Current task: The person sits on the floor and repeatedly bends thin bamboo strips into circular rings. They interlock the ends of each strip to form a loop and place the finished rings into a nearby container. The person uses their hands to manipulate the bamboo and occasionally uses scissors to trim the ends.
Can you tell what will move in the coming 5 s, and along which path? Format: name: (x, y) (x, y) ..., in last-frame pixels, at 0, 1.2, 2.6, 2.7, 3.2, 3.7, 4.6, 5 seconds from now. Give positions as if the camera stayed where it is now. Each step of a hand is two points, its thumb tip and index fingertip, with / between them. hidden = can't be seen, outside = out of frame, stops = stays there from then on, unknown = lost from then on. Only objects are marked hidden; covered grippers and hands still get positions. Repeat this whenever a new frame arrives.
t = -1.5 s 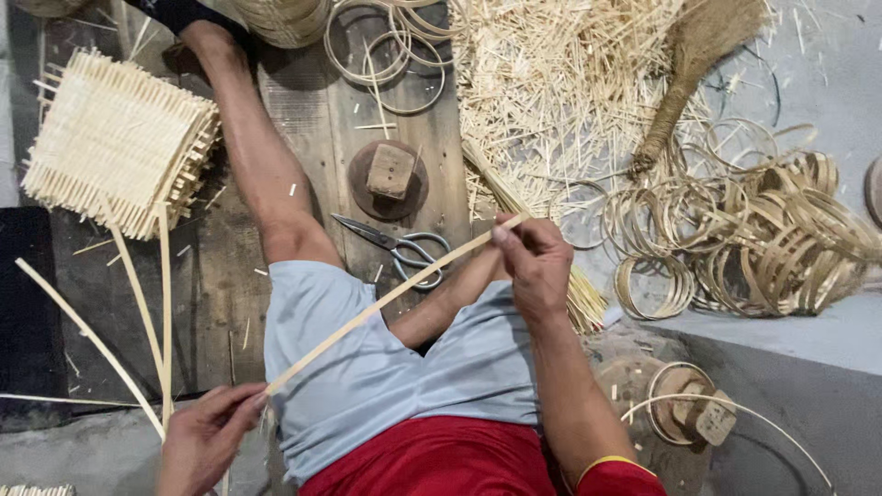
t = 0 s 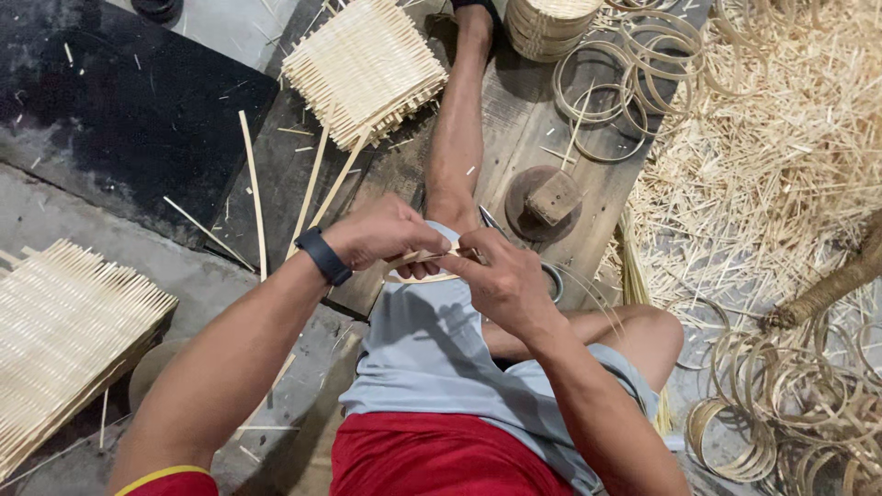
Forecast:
flat bamboo strip for ring: (425, 269) (458, 229) (463, 250) (464, 252) (470, 256) (467, 257) (470, 262) (471, 266)
thin bamboo binding strip: hidden (580, 379) (601, 381) (602, 382) (604, 386) (603, 387) (594, 396) (581, 380)
thin bamboo binding strip: hidden (586, 342) (602, 348) (603, 343) (608, 351) (612, 351) (584, 349) (584, 349)
left hand: (443, 243)/(437, 256) (442, 244)/(457, 252) (446, 283)/(459, 282) (444, 283)/(456, 286) (444, 286)/(452, 289) (440, 288)/(452, 291) (445, 292)/(454, 294) (450, 299)/(456, 306)
right hand: (472, 268)/(441, 258) (443, 267)/(442, 263) (473, 288)/(474, 285) (469, 291)/(472, 290) (471, 299)/(466, 299) (469, 319)/(471, 313) (470, 302)/(472, 304) (468, 291)/(465, 289)

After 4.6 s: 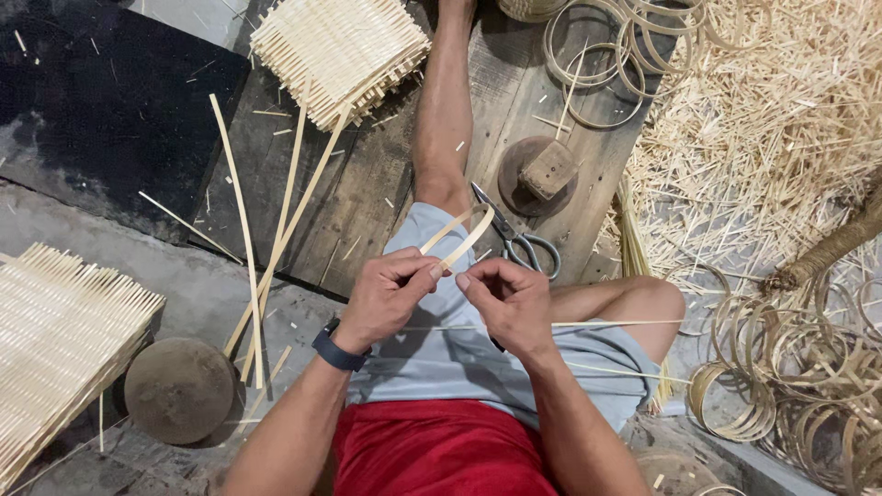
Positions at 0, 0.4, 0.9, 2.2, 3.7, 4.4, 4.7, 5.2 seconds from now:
flat bamboo strip for ring: (460, 238) (463, 242) (461, 225) (476, 215) (454, 217) (455, 220) (469, 233) (401, 275)
thin bamboo binding strip: (593, 368) (580, 351) hidden (418, 338) (481, 274) (505, 216) (503, 231) (422, 276)
left hand: (436, 271)/(445, 273) (441, 278)/(449, 285) (463, 271)/(462, 272) (448, 247)/(455, 249) (460, 275)/(468, 263) (420, 250)/(414, 234) (394, 259)/(402, 253) (424, 256)/(429, 254)
right hand: (463, 280)/(464, 282) (461, 268)/(458, 266) (474, 261)/(481, 247) (478, 325)/(472, 317) (477, 264)/(476, 259) (433, 241)/(417, 237) (414, 262)/(406, 259) (437, 276)/(436, 272)

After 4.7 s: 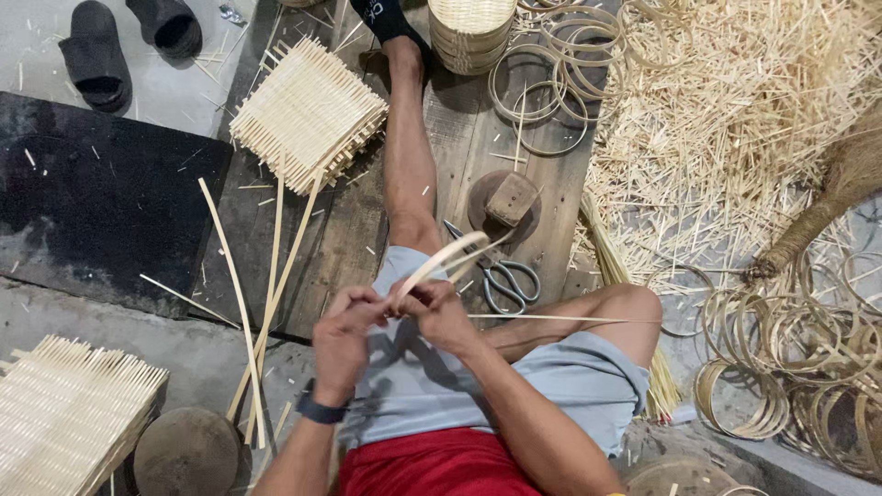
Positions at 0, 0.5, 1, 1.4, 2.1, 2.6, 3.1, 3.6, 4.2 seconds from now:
flat bamboo strip for ring: (441, 265) (384, 314) (415, 343) (425, 308) (411, 269) (377, 227) (345, 213) (482, 344) (480, 373)
thin bamboo binding strip: (471, 258) (405, 312) (428, 431) (415, 393) (391, 327) (435, 312) (464, 426) (523, 254) (512, 273)
left hand: (373, 299)/(381, 292) (405, 293)/(411, 291) (416, 289)/(413, 306) (385, 271)/(380, 277) (372, 282)/(373, 270) (412, 285)/(410, 286) (385, 256)/(383, 251) (444, 268)/(454, 274) (443, 233)/(452, 294)
right hand: (393, 299)/(385, 297) (417, 309)/(415, 305) (429, 296)/(430, 285) (458, 274)/(454, 263) (394, 357)/(422, 371) (475, 321)/(481, 328) (706, 285)/(737, 266) (463, 295)/(469, 273) (462, 305)/(463, 295)

